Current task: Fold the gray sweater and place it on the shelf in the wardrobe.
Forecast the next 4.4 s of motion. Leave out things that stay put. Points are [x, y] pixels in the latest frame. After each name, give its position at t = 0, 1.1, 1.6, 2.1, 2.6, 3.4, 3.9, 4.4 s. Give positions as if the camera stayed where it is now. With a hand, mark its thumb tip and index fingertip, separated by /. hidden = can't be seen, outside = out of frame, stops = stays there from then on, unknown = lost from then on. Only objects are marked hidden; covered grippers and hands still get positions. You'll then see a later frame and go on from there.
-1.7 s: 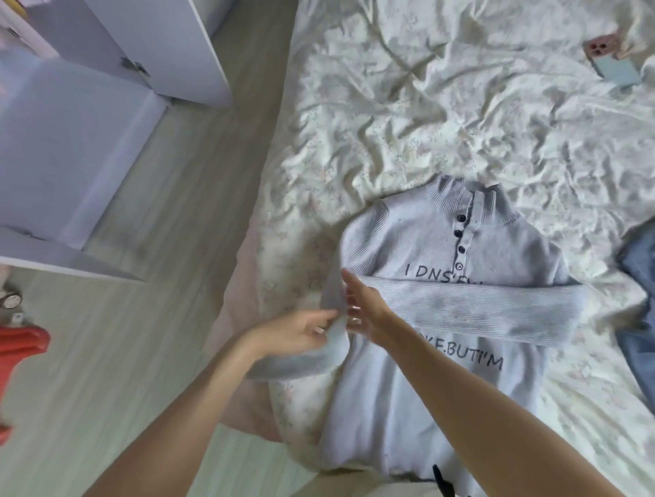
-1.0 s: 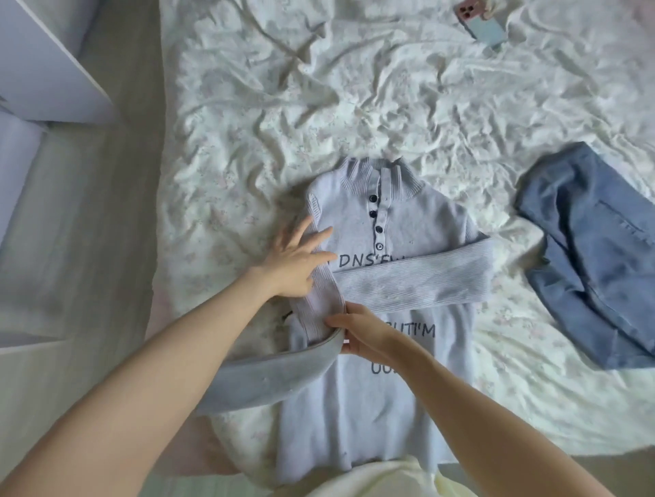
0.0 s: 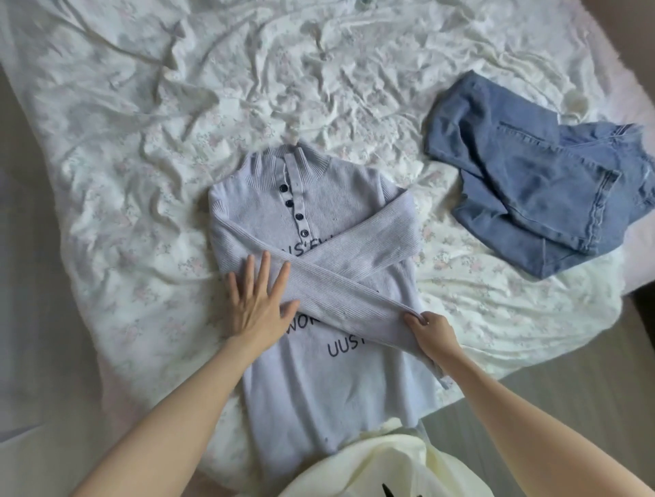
gray sweater: [322, 302] [324, 308] [326, 300] [331, 301] [341, 291] [309, 219] [303, 220] [301, 219]
left hand: [296, 301]/[283, 258] [240, 333]/[245, 339] [257, 357]/[243, 373] [279, 417]/[266, 436] [225, 388]/[225, 403] [251, 255]/[203, 253] [195, 276]/[203, 283] [294, 268]/[285, 249]
right hand: [408, 313]/[419, 334] [424, 314]/[418, 320] [424, 346]/[431, 336] [426, 363]/[435, 365] [465, 312]/[456, 315] [382, 226]/[381, 205] [408, 243]/[412, 244] [385, 215]/[387, 219]

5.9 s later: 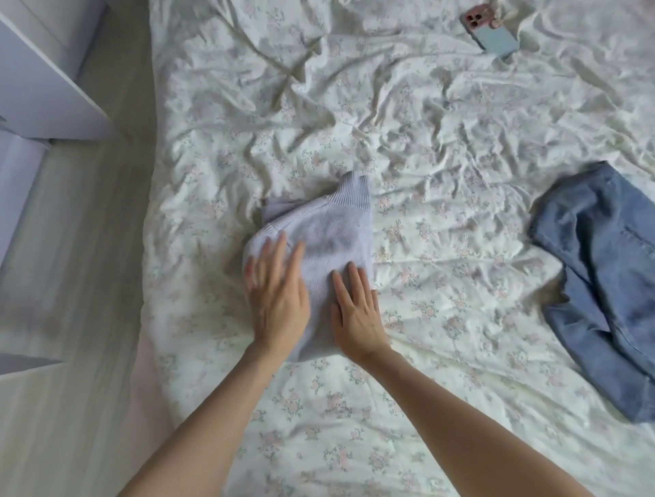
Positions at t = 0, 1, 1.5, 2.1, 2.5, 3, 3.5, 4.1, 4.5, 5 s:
left hand: [298, 275]/[299, 243] [291, 265]/[244, 242] [283, 260]/[249, 224] unknown
right hand: [335, 299]/[335, 266] [332, 271]/[372, 238] [334, 269]/[353, 225] unknown

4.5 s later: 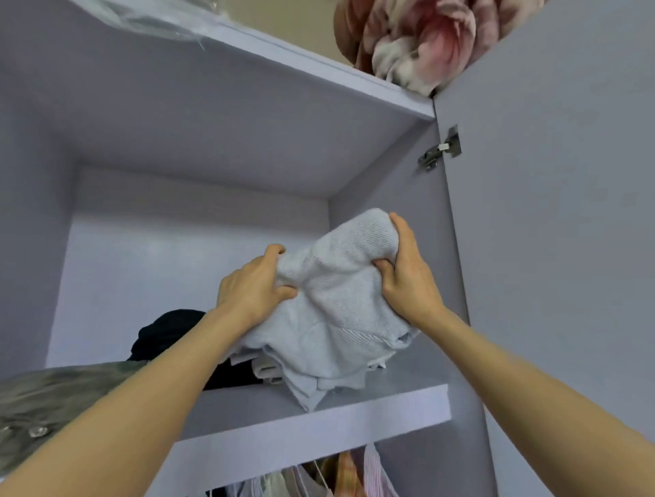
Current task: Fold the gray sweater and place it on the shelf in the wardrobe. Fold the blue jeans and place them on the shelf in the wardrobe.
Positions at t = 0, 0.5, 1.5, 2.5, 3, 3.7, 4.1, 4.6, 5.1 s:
gray sweater: [327, 307] [324, 321] [325, 329] hidden hidden hidden hidden hidden hidden
left hand: [295, 283]/[283, 248] [304, 305]/[301, 291] [245, 394]/[244, 372] unknown
right hand: [380, 257]/[390, 209] [342, 293]/[338, 273] [324, 383]/[311, 366] unknown

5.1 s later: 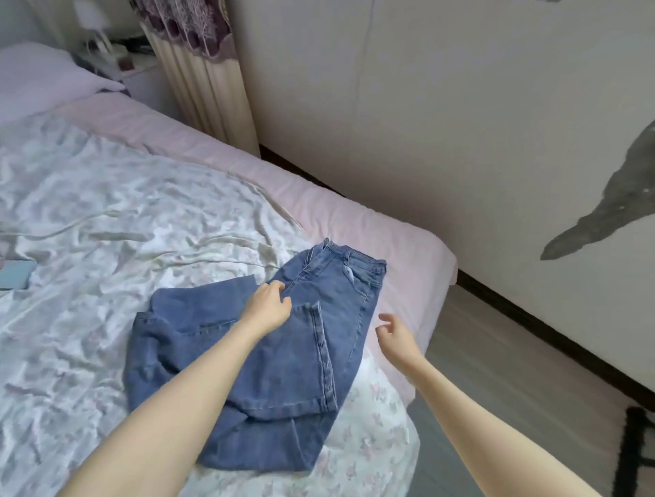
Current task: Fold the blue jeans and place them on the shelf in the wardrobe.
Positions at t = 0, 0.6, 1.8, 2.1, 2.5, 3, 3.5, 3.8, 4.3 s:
blue jeans: [266, 359] [276, 349] hidden hidden hidden hidden hidden hidden hidden
left hand: [286, 296]/[280, 284] [309, 265]/[292, 259] unknown
right hand: [383, 330]/[378, 317] [360, 280]/[365, 289] unknown

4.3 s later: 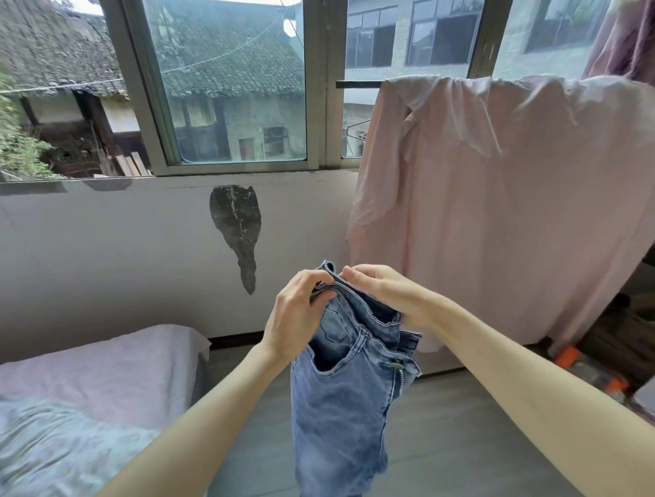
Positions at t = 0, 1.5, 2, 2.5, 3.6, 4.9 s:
blue jeans: [346, 384] [324, 372] outside outside outside outside
left hand: [331, 293]/[330, 279] [265, 306]/[253, 284] outside unknown
right hand: [338, 274]/[335, 281] [323, 258]/[317, 243] outside outside outside outside

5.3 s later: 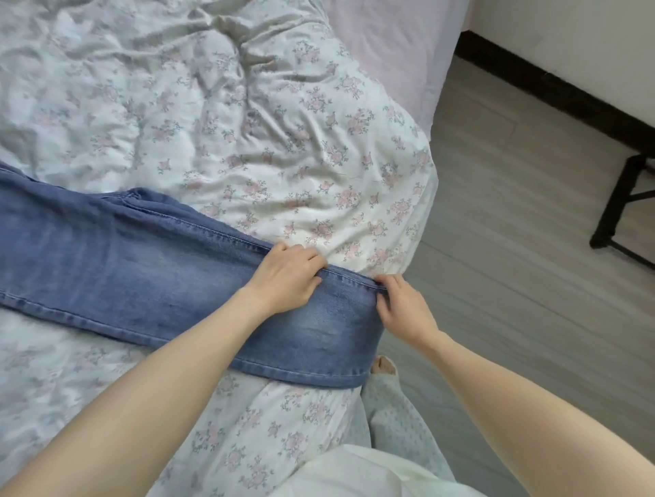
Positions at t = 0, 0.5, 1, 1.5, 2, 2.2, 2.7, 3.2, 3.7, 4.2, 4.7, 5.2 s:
blue jeans: [179, 282] [208, 288] [171, 273] [149, 270] [147, 275] [130, 273] [120, 251] [67, 277] [185, 300] [197, 301] [209, 299] [206, 296]
left hand: [323, 271]/[327, 258] [342, 269]/[340, 275] [263, 254]/[263, 242] [230, 239]/[227, 216] [108, 230]/[74, 201] [64, 232]/[35, 206] outside outside [186, 331]/[208, 304] [157, 280]/[118, 250] [195, 304]/[161, 270] [124, 279]/[94, 266]
right hand: [380, 294]/[373, 280] [413, 303]/[418, 315] [349, 284]/[348, 279] [331, 265]/[324, 254] [159, 246]/[146, 208] [110, 236]/[91, 199] [35, 222]/[18, 189] outside/[9, 145] [201, 248]/[192, 226] [219, 252]/[210, 215] [207, 285]/[200, 254] [142, 247]/[71, 226]

